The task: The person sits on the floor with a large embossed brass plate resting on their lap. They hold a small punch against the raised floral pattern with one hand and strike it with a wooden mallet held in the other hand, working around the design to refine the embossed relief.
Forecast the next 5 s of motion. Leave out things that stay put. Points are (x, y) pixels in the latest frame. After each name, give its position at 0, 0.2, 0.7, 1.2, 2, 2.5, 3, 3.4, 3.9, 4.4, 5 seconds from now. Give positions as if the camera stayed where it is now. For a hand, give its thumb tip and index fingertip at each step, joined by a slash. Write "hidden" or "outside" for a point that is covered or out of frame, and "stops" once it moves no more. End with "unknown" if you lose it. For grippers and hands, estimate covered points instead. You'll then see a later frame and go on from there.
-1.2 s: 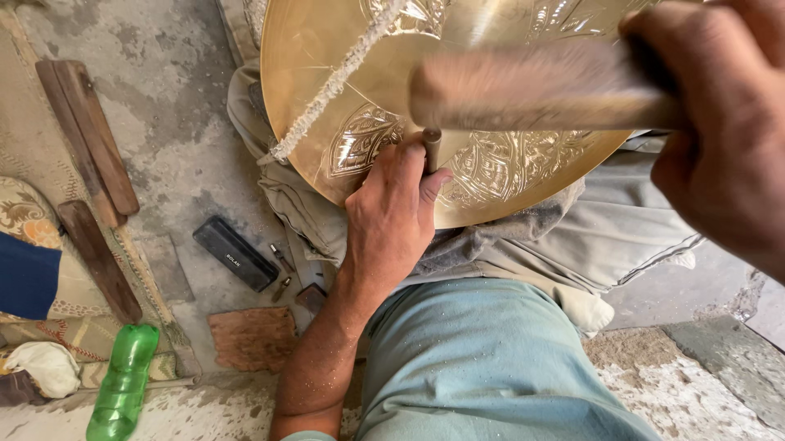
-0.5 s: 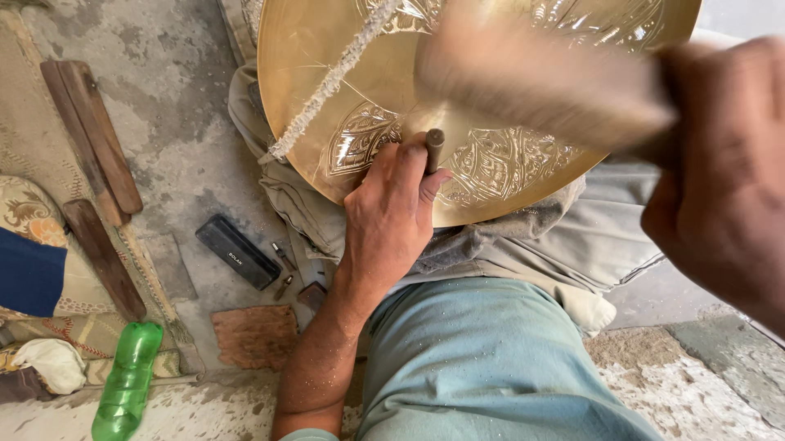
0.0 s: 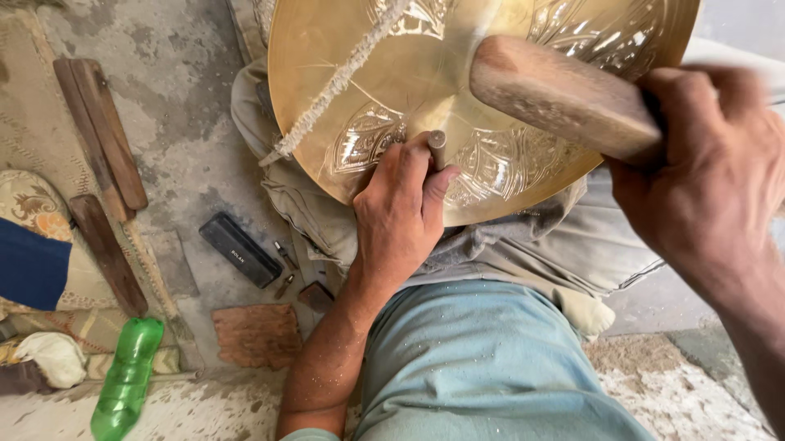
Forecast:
wooden mallet: (570, 98) (646, 70) (695, 81) (629, 76) (646, 72) (631, 97) (632, 59) (712, 58) outside (625, 103) (625, 59)
small metal punch: (437, 149) (447, 146) (418, 134) (457, 141) (446, 144) (458, 149) (455, 148) (470, 142) (474, 139) (476, 138) (453, 143)
left hand: (454, 166)/(436, 138) (470, 161)/(448, 137) (448, 152)/(427, 127) (468, 164)/(458, 122) (461, 165)/(449, 130) (472, 166)/(462, 136) (475, 161)/(460, 139) (482, 158)/(473, 131) (484, 157)/(476, 119) (485, 158)/(479, 123) (470, 160)/(455, 132)
right hand: (624, 138)/(657, 83) (631, 121)/(696, 75) (652, 160)/(667, 139) (684, 137)/(674, 87) (694, 130)/(663, 61) (717, 145)/(695, 78) (730, 129)/(698, 42) (710, 129)/(727, 48) (769, 114)/(744, 23) (733, 141)/(732, 66) (711, 107)/(695, 45)

